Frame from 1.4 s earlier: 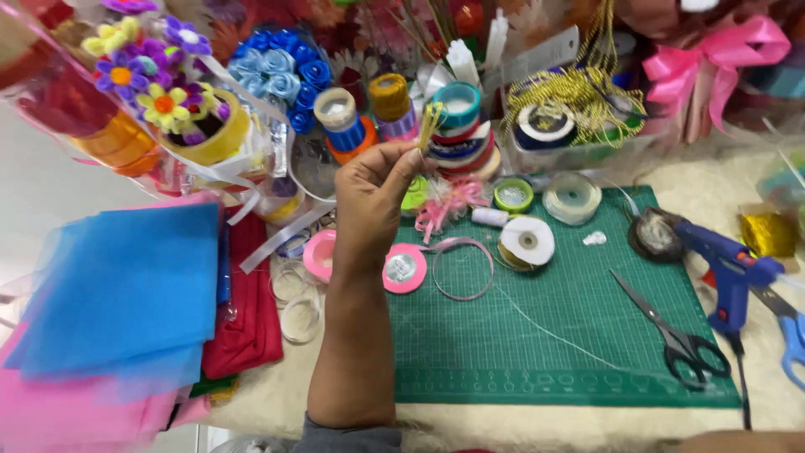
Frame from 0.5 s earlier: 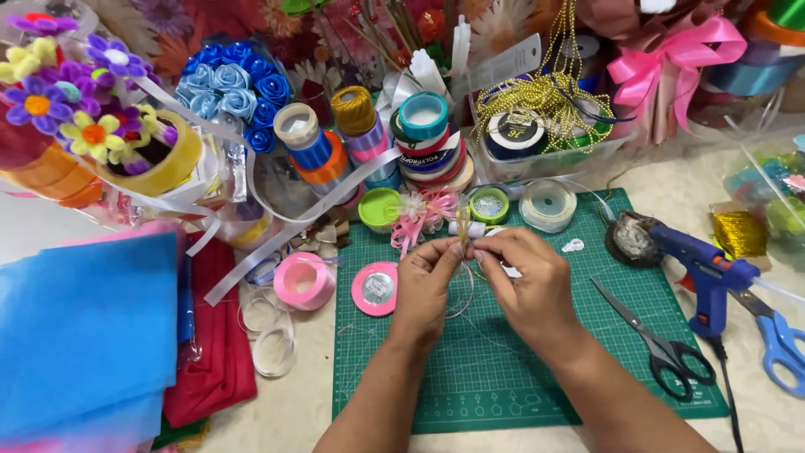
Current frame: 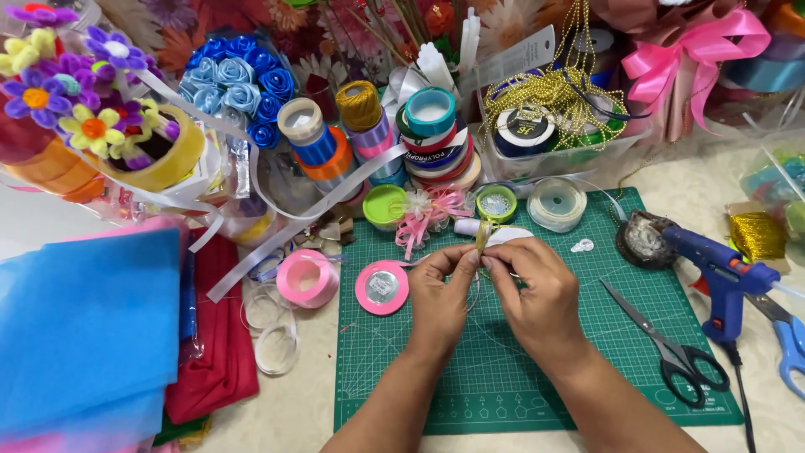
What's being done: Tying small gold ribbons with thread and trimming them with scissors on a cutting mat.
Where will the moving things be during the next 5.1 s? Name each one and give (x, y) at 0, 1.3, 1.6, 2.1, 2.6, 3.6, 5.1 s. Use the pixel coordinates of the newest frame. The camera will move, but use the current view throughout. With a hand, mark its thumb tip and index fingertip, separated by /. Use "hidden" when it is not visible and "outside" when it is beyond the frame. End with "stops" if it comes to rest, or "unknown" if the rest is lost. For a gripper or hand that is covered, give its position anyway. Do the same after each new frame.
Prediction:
small looped gold ribbon bundle: (482, 242) (454, 228) (438, 221) (441, 226) (473, 239) (487, 248) (487, 247)
white thread with needle: (493, 315) (496, 240) (487, 311) (481, 312) (492, 313) (482, 315) (481, 314)
left hand: (481, 251)/(484, 246) (454, 240)/(460, 235) (437, 233)/(443, 227) (439, 234)/(445, 229) (469, 246)/(476, 243) (489, 257)/(495, 253) (489, 257)/(493, 254)
right hand: (488, 252)/(484, 252) (529, 245)/(519, 239) (519, 306)/(524, 305) (520, 307)/(521, 319) (507, 280)/(505, 279) (504, 263)/(493, 258) (503, 268)/(491, 257)

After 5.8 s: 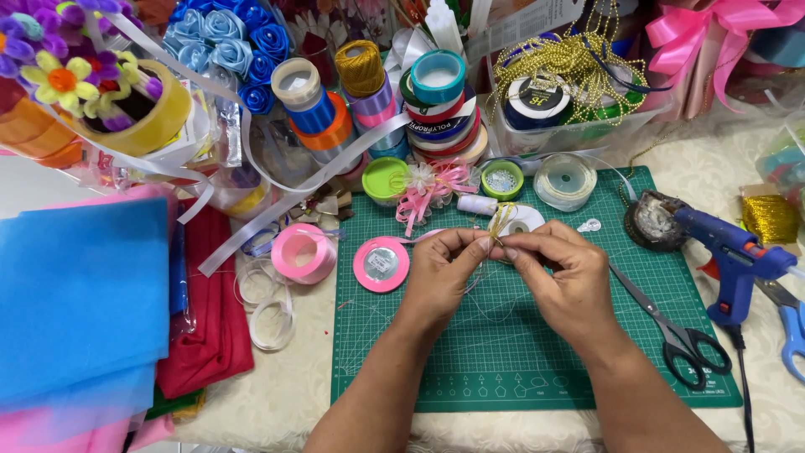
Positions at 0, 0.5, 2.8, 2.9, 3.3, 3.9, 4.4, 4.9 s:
small looped gold ribbon bundle: (496, 228) (507, 234) (425, 189) (428, 191) (459, 211) (472, 215) (537, 331) (528, 366)
white thread with needle: (485, 296) (493, 309) (592, 293) (573, 315) (494, 290) (473, 247) (518, 310) (508, 336)
left hand: (499, 238)/(502, 235) (507, 246)/(509, 242) (421, 199)/(421, 203) (423, 202)/(427, 210) (453, 220)/(455, 221) (458, 220)/(462, 226) (511, 316)/(509, 325) (505, 352)/(501, 358)
right hand: (509, 246)/(501, 238) (504, 255)/(519, 222) unknown

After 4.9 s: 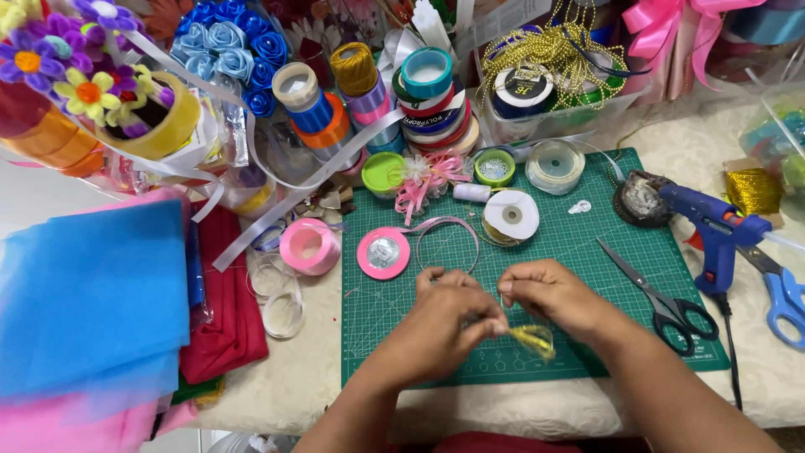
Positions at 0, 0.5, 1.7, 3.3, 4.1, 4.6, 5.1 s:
small looped gold ribbon bundle: (525, 336) (513, 339) hidden (287, 274) (314, 268) (295, 264) (238, 211)
white thread with needle: (506, 311) (498, 303) hidden (459, 282) (495, 301) (510, 309) (454, 320)
left hand: (503, 324)/(500, 330) (496, 335)/(491, 337) (471, 313)/(473, 316) (282, 271)/(285, 272) (309, 272)/(314, 275) (291, 266)/(293, 265) (237, 221)/(245, 226)
right hand: (496, 290)/(507, 312) (500, 273)/(502, 293) (477, 312)/(507, 332) (641, 301)/(623, 301) unknown

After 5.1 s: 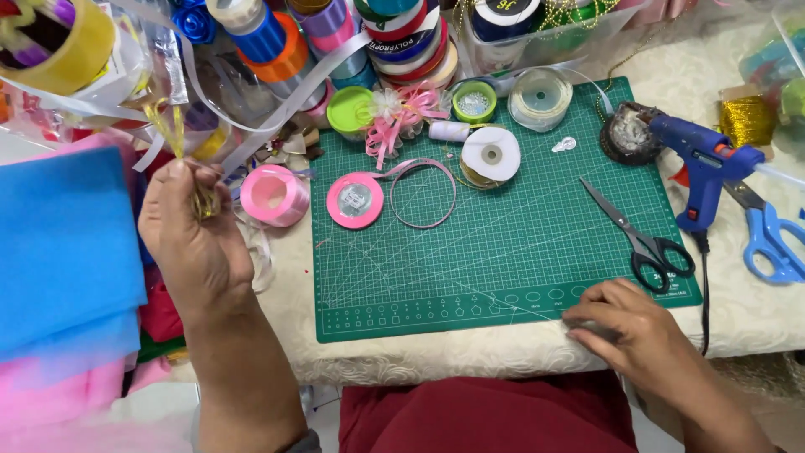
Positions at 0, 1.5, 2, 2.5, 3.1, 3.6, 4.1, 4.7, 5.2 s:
small looped gold ribbon bundle: (180, 156) (360, 171) (469, 210) (478, 213) (478, 213) (475, 220) (487, 223) (486, 214) (483, 200)
white thread with needle: (434, 269) (549, 236) (477, 231) (479, 233) (479, 233) (478, 238) (484, 239) (492, 242) (515, 241)
left hand: (180, 167)/(191, 174) (355, 185)/(359, 192) (461, 227)/(468, 236) (466, 231)/(476, 234) (469, 230)/(478, 238) (478, 232)/(484, 237) (477, 237)/(482, 250) (471, 232)/(472, 242) (471, 219)/(469, 223)

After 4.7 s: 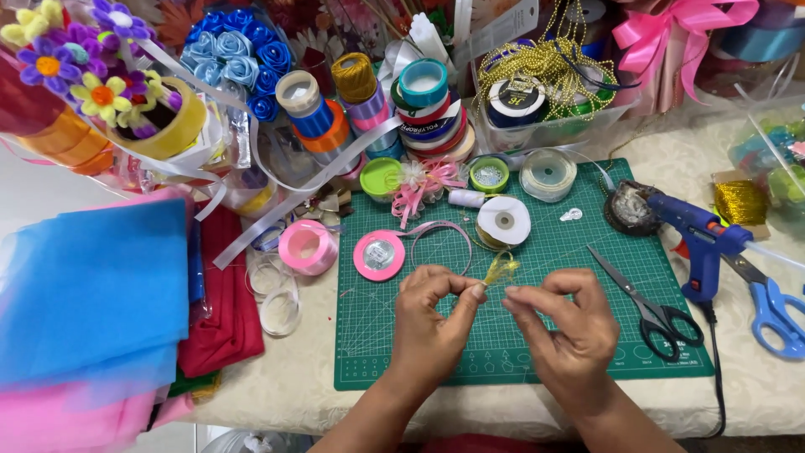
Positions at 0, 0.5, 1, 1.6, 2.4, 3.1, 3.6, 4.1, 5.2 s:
small looped gold ribbon bundle: (493, 274) (492, 261) (445, 230) (468, 223) (482, 229) (470, 210) (427, 170) (436, 179) (452, 197)
white thread with needle: (498, 299) (518, 300) (483, 269) (459, 239) (470, 244) (468, 249) (457, 251) (493, 240) (507, 243)
left hand: (480, 290)/(480, 299) (480, 278)/(479, 282) (438, 243)/(438, 246) (446, 231)/(451, 229) (463, 238)/(469, 235) (457, 222)/(453, 226) (409, 185)/(408, 187) (424, 193)/(423, 201) (455, 205)/(452, 211)
right hand: (509, 299)/(513, 287) (577, 345)/(572, 343) (521, 289)/(518, 282) (456, 271)/(460, 240) (473, 240)/(480, 233) (473, 283)/(476, 282) (504, 345)/(503, 344) (566, 303)/(572, 301) (607, 289)/(616, 290)

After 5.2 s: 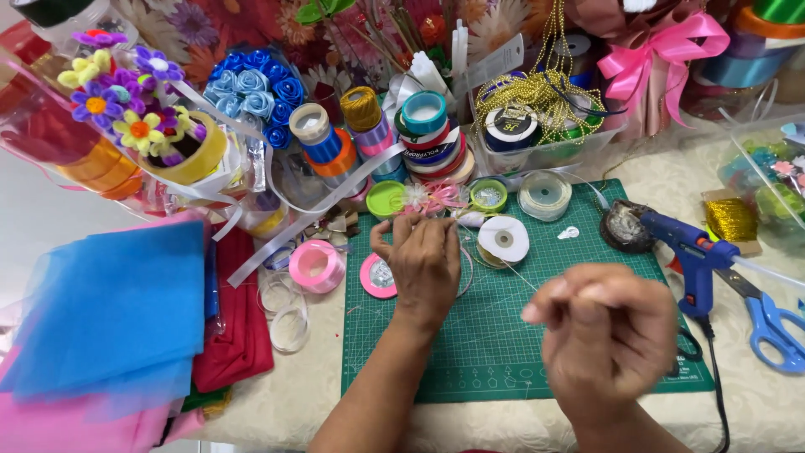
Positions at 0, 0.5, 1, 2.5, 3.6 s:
small looped gold ribbon bundle: (450, 216) (414, 199) (404, 201) (493, 260) (490, 271)
white thread with needle: (501, 259) (561, 315) (556, 311) (490, 284) (480, 302)
left hand: (453, 225)/(450, 230) (402, 215)/(401, 216) (395, 216)/(393, 220) (480, 279)/(486, 279) (478, 286)/(483, 291)

